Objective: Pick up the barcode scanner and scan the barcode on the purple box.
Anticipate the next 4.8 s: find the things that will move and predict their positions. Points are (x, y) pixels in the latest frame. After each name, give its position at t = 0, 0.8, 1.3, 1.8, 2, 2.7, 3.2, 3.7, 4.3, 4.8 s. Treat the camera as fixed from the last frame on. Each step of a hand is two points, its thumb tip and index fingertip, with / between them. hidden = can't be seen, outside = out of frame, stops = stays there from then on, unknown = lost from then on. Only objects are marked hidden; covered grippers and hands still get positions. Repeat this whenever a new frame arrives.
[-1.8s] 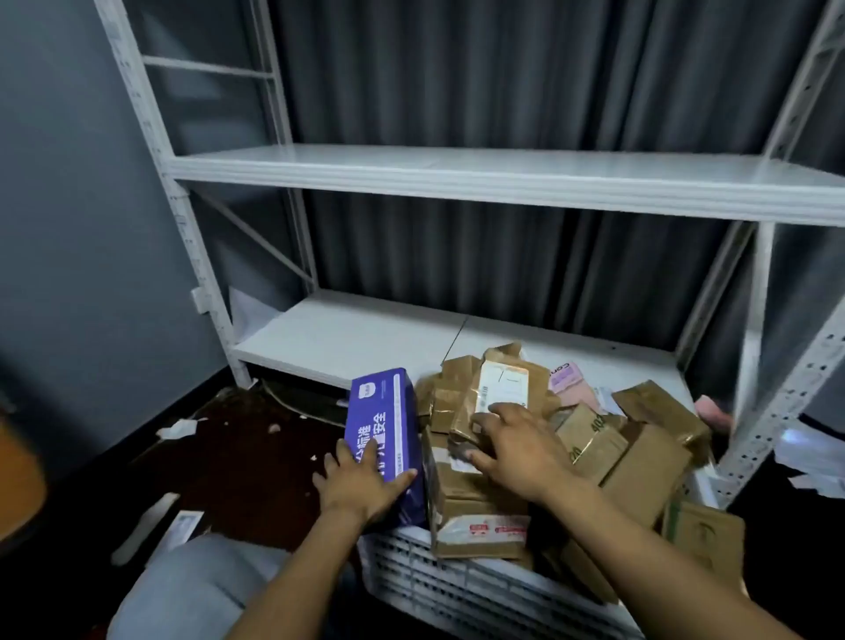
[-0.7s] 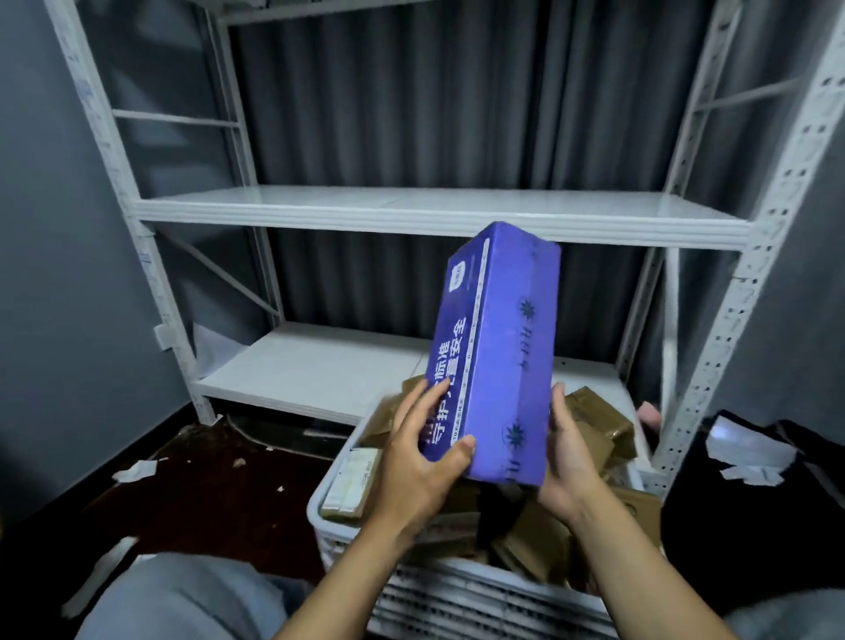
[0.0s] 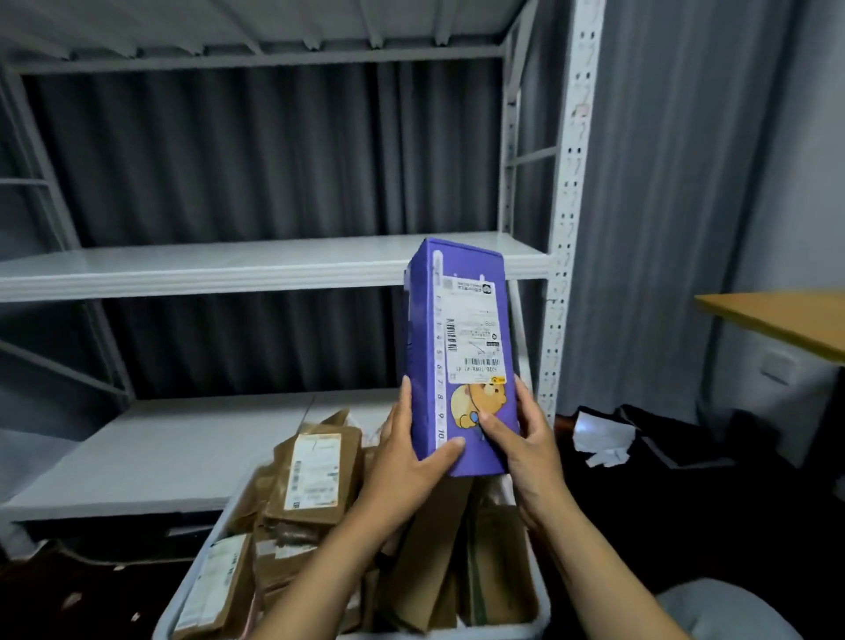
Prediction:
purple box: (459, 354) (716, 261) (741, 287) (693, 278) (609, 288) (368, 342) (360, 394) (369, 401) (427, 253) (446, 234)
black and gray barcode scanner: hidden outside outside outside (833, 298) (518, 370) (487, 364) (498, 361) (564, 279) (518, 227)
left hand: (470, 437)/(410, 368) (707, 316)/(667, 262) (733, 334)/(688, 280) (687, 330)/(641, 277) (600, 347)/(559, 297) (361, 416)/(315, 368) (329, 437)/(308, 382) (334, 439)/(321, 384) (408, 283)/(394, 269) (430, 219)/(431, 229)
right hand: (477, 416)/(499, 376) outside outside outside (776, 314)/(788, 313) (491, 376)/(507, 389) (482, 387)/(499, 389) (491, 381)/(508, 384) (537, 293)/(544, 298) (503, 235)/(506, 242)

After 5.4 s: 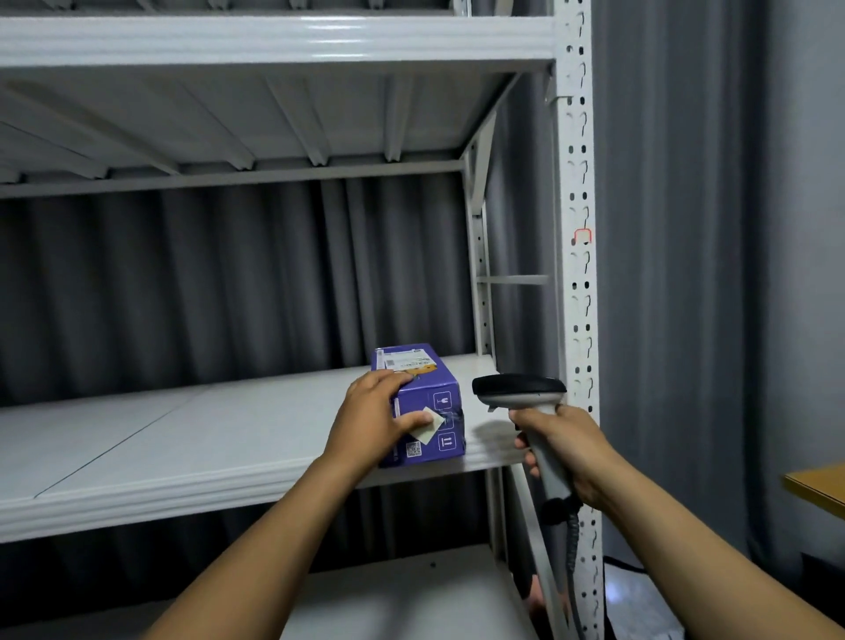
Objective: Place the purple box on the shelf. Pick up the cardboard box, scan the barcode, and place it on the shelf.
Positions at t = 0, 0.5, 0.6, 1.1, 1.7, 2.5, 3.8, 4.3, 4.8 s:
purple box: (417, 402) (424, 384) (424, 384) (417, 389) stops
black and gray barcode scanner: (528, 413) (526, 408) (526, 411) (482, 602) outside outside outside outside (474, 490)
small cardboard box with white label and sticker: outside outside outside outside outside outside outside outside (312, 463)
left hand: (431, 414)/(411, 372) (433, 389)/(414, 355) (429, 396)/(415, 354) (354, 620)/(340, 564) outside outside outside outside (272, 440)/(289, 440)
right hand: (509, 415)/(511, 421) (506, 410)/(512, 419) (508, 414)/(512, 423) (459, 617)/(473, 624) outside outside outside outside (444, 491)/(452, 503)

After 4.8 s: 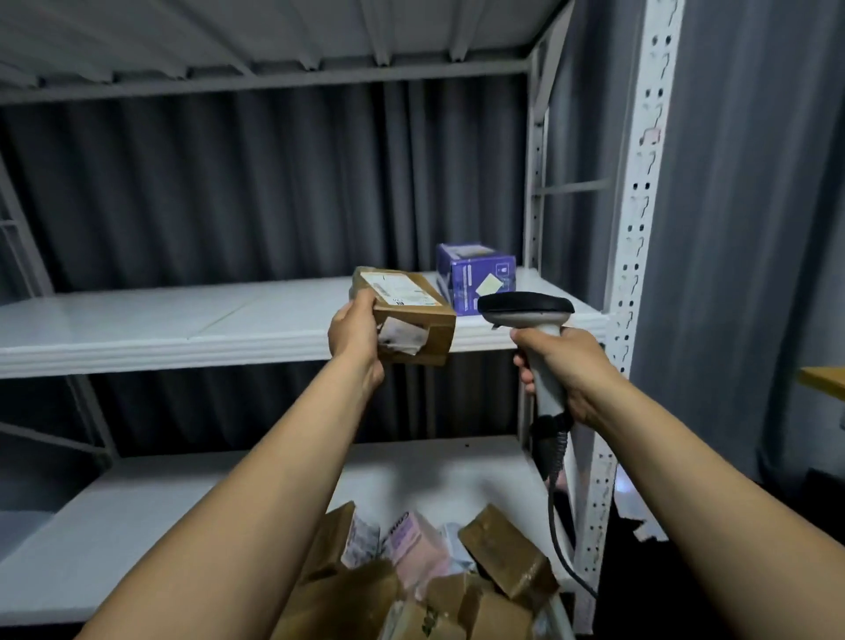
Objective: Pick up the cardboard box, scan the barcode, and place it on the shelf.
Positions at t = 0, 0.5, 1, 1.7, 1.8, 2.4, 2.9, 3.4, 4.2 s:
black and gray barcode scanner: (533, 333) (522, 269) (510, 266) (468, 394) (458, 437) (482, 589) (472, 565) (510, 545) (502, 547)
small cardboard box with white label and sticker: (404, 314) (413, 296) (421, 279) (409, 278) stops
small cardboard box marked 2-2 and 4020: (425, 624) (425, 624) (425, 624) (425, 624) (425, 624) outside (404, 619) (417, 572) (334, 539)
left hand: (377, 291)/(387, 295) (419, 308)/(381, 261) (411, 285)/(405, 261) (368, 402)/(363, 371) (356, 470)/(350, 438) outside/(391, 606) (415, 629)/(358, 566) outside/(378, 559) (351, 592)/(298, 532)
right hand: (509, 333)/(515, 341) (506, 275)/(509, 283) (499, 272)/(503, 281) (457, 408)/(462, 412) (447, 453)/(452, 457) (476, 616)/(482, 616) (451, 575)/(449, 577) (489, 539)/(484, 544) (476, 556)/(486, 578)

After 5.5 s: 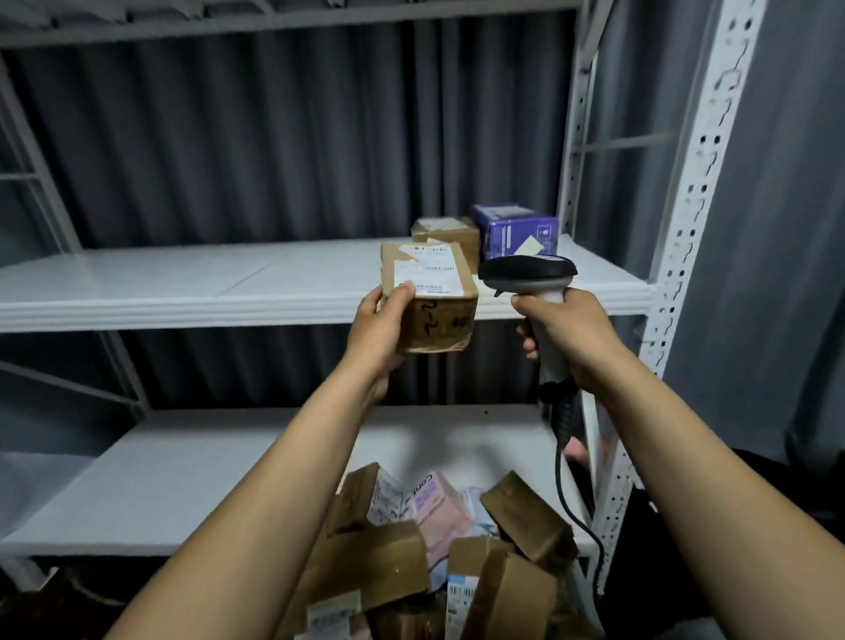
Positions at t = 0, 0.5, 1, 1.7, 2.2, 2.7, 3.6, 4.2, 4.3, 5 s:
black and gray barcode scanner: (537, 294) (549, 259) (541, 241) (529, 323) (484, 476) (502, 495) (528, 486) (497, 511) (495, 516) (507, 508)
small cardboard box marked 2-2 and 4020: (429, 294) (458, 261) (457, 250) stops
long cardboard box with handwritten end sticker: (359, 570) (359, 570) (359, 570) (359, 570) (362, 564) (362, 555) (466, 564) (381, 519) stops
left hand: (410, 284)/(402, 285) (450, 251)/(407, 246) (450, 257)/(433, 225) (431, 310)/(424, 276) (414, 541)/(411, 500) (411, 555)/(409, 491) (466, 591)/(430, 476) (372, 514)/(374, 476) (367, 512)/(370, 473) (372, 506)/(373, 470)
right hand: (513, 298)/(516, 307) (532, 265)/(534, 275) (529, 250)/(532, 257) (520, 341)/(529, 348) (481, 494)/(490, 492) (490, 512)/(501, 511) (507, 485)/(503, 494) (495, 540)/(500, 528) (494, 550)/(498, 524) (509, 536)/(517, 534)

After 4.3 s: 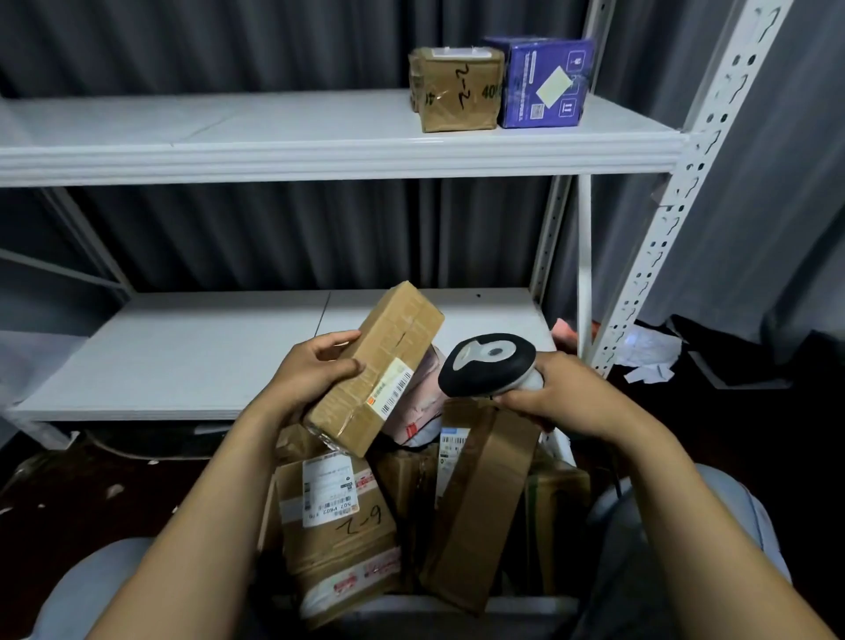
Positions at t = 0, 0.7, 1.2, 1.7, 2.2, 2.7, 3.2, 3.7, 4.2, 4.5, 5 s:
black and gray barcode scanner: (494, 369) (508, 360) (501, 184) (518, 65) (516, 47) (488, 32) (496, 40) (510, 109) (528, 326) (551, 383) (567, 388)
long cardboard box with handwritten end sticker: (375, 369) (380, 368) (366, 185) (377, 90) (383, 78) (388, 83) (399, 80) stops
long cardboard box with red-marked barcode label: (479, 507) (479, 507) (479, 507) (479, 507) (479, 507) (479, 507) (479, 507) (479, 507) (479, 507) (490, 508) (489, 478)
left hand: (365, 368)/(367, 335) (369, 363)/(369, 332) (339, 165)/(336, 163) (388, 59)/(364, 60) (399, 101)/(398, 66) (402, 107)/(386, 53) (404, 99)/(398, 52) (401, 147)/(398, 107) (445, 377)/(446, 343) (498, 461)/(489, 412) (497, 445)/(463, 397)
right hand: (491, 398)/(496, 377) (507, 385)/(516, 383) (476, 200)/(483, 207) (501, 81)/(503, 95) (498, 64)/(504, 77) (476, 50)/(485, 60) (484, 55)/(492, 66) (498, 132)/(500, 140) (520, 345)/(529, 349) (544, 401)/(553, 404) (554, 403)/(562, 413)

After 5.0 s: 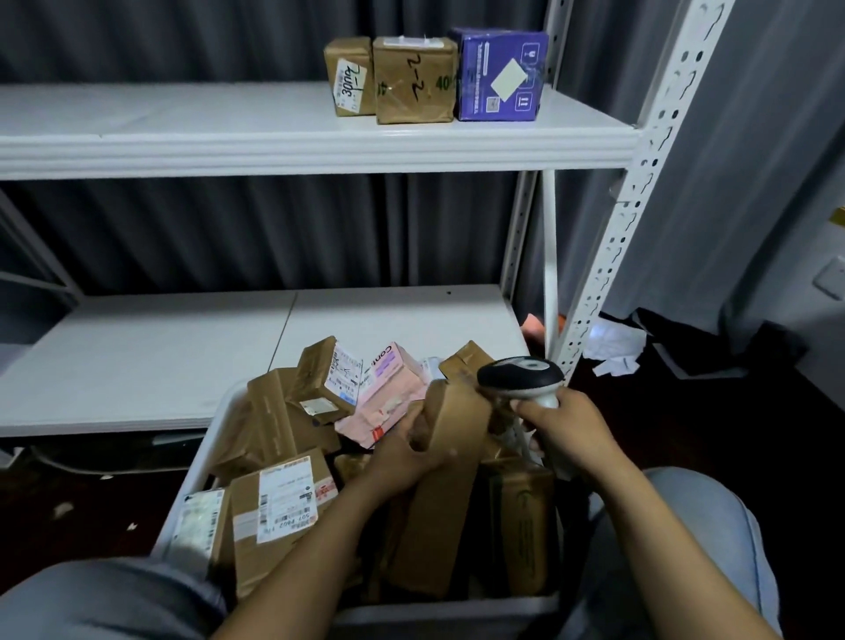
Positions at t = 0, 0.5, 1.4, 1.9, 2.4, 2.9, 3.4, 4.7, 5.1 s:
black and gray barcode scanner: (526, 387) (496, 375) (472, 381) (477, 376) (473, 309) (415, 110) (425, 46) (423, 31) (402, 109)
long cardboard box with red-marked barcode label: (442, 486) (442, 425) (371, 416) (363, 415) (344, 356) (248, 130) (271, 80) (303, 61) (290, 65)
left hand: (458, 447)/(425, 399) (402, 387)/(414, 379) (363, 435)/(357, 385) (350, 433)/(351, 386) (329, 367)/(324, 330) (250, 95)/(227, 96) (290, 35)/(264, 51) (303, 87)/(292, 45) (288, 133)/(280, 93)
right hand: (513, 403)/(521, 412) (475, 379)/(470, 373) (468, 408)/(477, 401) (474, 406)/(485, 400) (458, 329)/(470, 340) (392, 126)/(400, 134) (409, 65)/(422, 74) (412, 49)/(422, 58) (390, 131)/(400, 136)

